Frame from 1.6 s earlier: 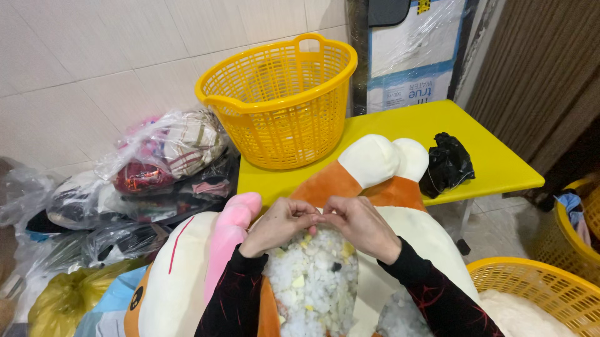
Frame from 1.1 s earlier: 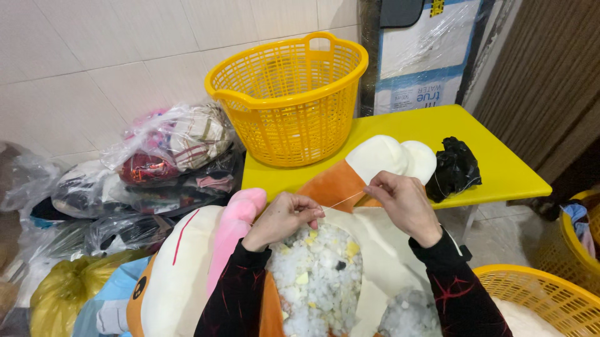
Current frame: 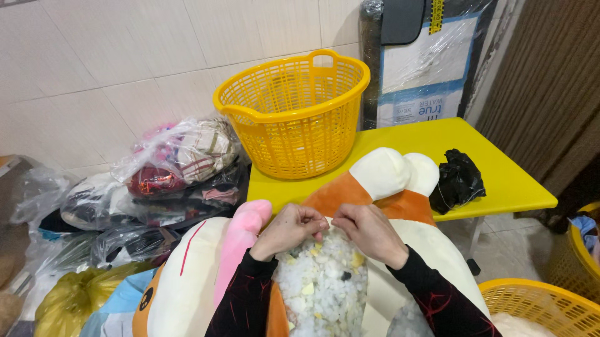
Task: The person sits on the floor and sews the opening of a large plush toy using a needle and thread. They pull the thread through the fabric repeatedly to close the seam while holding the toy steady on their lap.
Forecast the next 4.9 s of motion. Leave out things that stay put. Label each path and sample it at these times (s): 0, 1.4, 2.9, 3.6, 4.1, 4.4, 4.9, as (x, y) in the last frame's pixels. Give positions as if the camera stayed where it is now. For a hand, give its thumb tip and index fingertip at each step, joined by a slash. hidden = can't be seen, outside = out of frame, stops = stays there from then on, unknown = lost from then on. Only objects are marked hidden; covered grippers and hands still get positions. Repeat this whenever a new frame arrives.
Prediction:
needle with white thread: (329, 223) (369, 198) (359, 195) (419, 216) (403, 225) (411, 233) hidden
left hand: (325, 225)/(327, 230) (305, 215)/(308, 220) (307, 224)/(305, 229) (391, 216)/(399, 218) (396, 216)/(402, 216) (367, 213)/(365, 199) (250, 224)/(236, 207)
right hand: (335, 220)/(340, 222) (439, 182)/(444, 171) (409, 170)/(411, 172) (445, 230)/(433, 216) (406, 249)/(397, 241) (429, 239)/(418, 231) (487, 272)/(484, 272)

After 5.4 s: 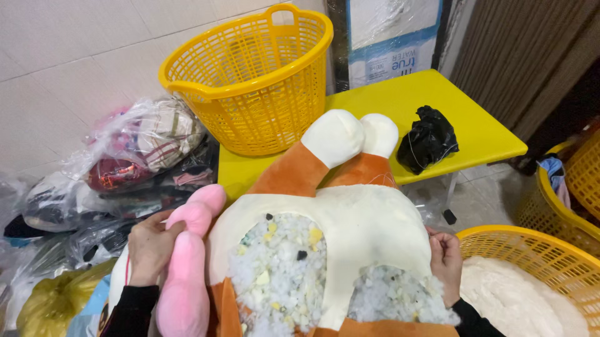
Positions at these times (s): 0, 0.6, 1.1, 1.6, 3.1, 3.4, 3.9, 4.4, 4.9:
large orange and white plush toy: (295, 253) (259, 248) (248, 253) (257, 258) (246, 244) stops
needle with white thread: hidden hidden hidden hidden hidden hidden (370, 283) (377, 290) (371, 297)
left hand: (183, 223)/(172, 210) (160, 230)/(148, 220) (258, 254)/(241, 219) (279, 268)/(279, 236) (355, 334)/(352, 294) (355, 327)/(350, 291) stops
right hand: (432, 238)/(432, 236) (404, 224)/(406, 222) (330, 222)/(330, 218) (328, 243)/(310, 219) (390, 296)/(370, 296) (384, 290)/(376, 291) (376, 293)/(372, 288) (384, 294)/(382, 287) (376, 300)/(374, 301)

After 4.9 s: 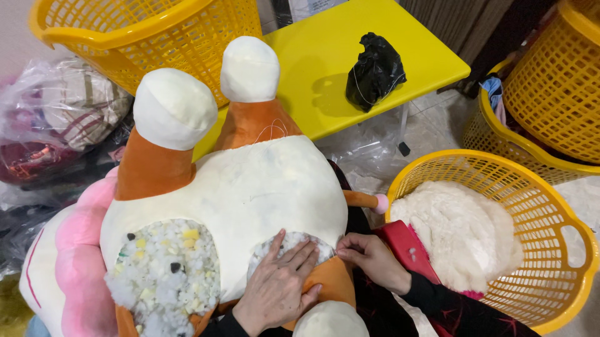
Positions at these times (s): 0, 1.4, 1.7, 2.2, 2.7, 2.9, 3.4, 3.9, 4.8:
needle with white thread: (335, 251) (320, 240) (328, 235) (337, 231) (345, 214) (355, 220) (365, 210) (360, 197) (272, 236)
left hand: (318, 287)/(312, 251) (321, 286)/(317, 249) (322, 289)/(318, 254) (326, 282)/(316, 250) (339, 278)/(333, 244) (333, 277)/(320, 259) (326, 264)/(329, 233) (332, 240)/(335, 245) (269, 243)/(275, 247)
right hand: (339, 254)/(338, 254) (329, 245)/(323, 238) (332, 239)/(332, 237) (342, 217)/(338, 223) (344, 209)/(344, 214) (361, 193)/(361, 200) (375, 180)/(376, 186) (360, 185)/(357, 191) (267, 215)/(255, 202)

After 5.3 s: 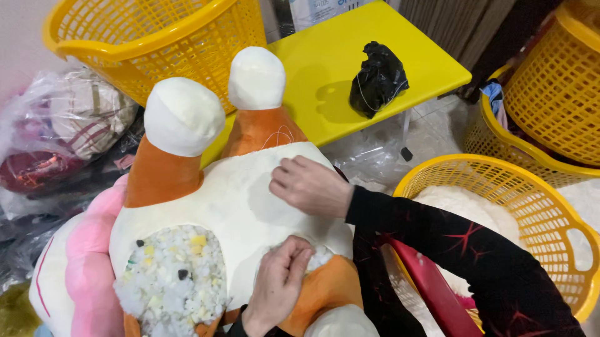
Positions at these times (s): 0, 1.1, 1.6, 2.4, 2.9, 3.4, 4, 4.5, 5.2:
large orange and white plush toy: (206, 229) (222, 229) (222, 228) (220, 231) (217, 231) (216, 229) (216, 232) stops
needle with white thread: (292, 220) (352, 246) (349, 248) (328, 249) hidden hidden hidden hidden hidden
left hand: (309, 253)/(310, 255) (331, 273)/(327, 259) (332, 276)/(326, 258) (331, 279)/(322, 270) (326, 281)/(321, 271) (320, 281)/(316, 273) (313, 279)/(315, 270) (318, 273)/(323, 265) (322, 277)/(321, 274)
right hand: (289, 194)/(288, 184) (361, 245)/(355, 243) (361, 251)/(351, 245) (343, 253)/(334, 247) (342, 257)/(334, 252) (340, 260)/(336, 254) (337, 259)/(330, 257) (338, 247)/(332, 242) (337, 257)/(328, 252)

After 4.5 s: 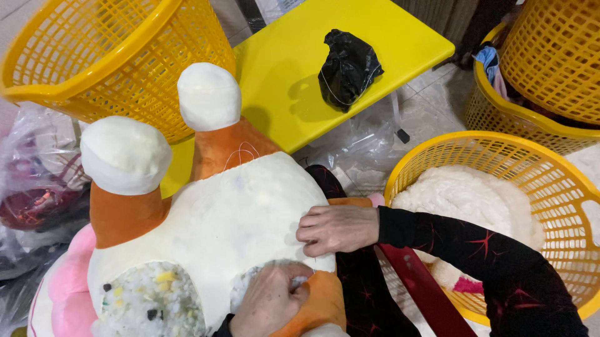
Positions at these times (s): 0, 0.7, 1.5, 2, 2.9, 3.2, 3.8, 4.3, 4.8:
needle with white thread: hidden hidden (301, 263) (302, 262) (306, 261) (307, 260) (314, 258) stops
left hand: (303, 285)/(308, 275) (309, 287)/(309, 283) (304, 284)/(305, 280) (304, 279)/(306, 271) (305, 276)/(306, 267) stops
right hand: (320, 256)/(315, 251) (320, 266)/(311, 262) (318, 265)/(311, 264) (318, 261)/(310, 268) (313, 266)/(313, 265) (311, 257)/(312, 257) (319, 255)/(318, 258) (316, 263)/(314, 264) (317, 256)/(312, 254)

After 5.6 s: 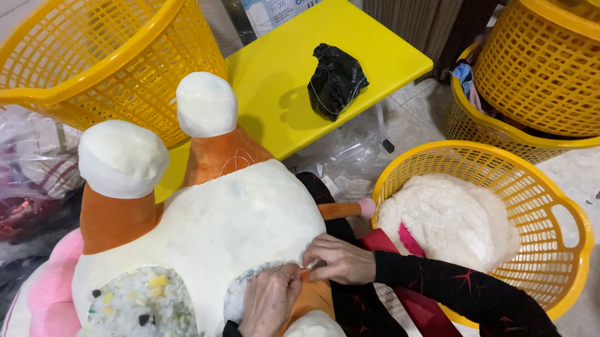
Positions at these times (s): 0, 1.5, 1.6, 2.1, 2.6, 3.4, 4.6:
needle with white thread: (306, 271) (341, 260) (350, 258) (315, 269) (351, 279) (341, 280) (328, 267)
right hand: (316, 280)/(310, 280) (362, 256)/(361, 252) (382, 244)/(382, 243) (325, 282)/(317, 268) (389, 280)/(389, 276) (369, 288)/(373, 284) (335, 273)/(331, 262)

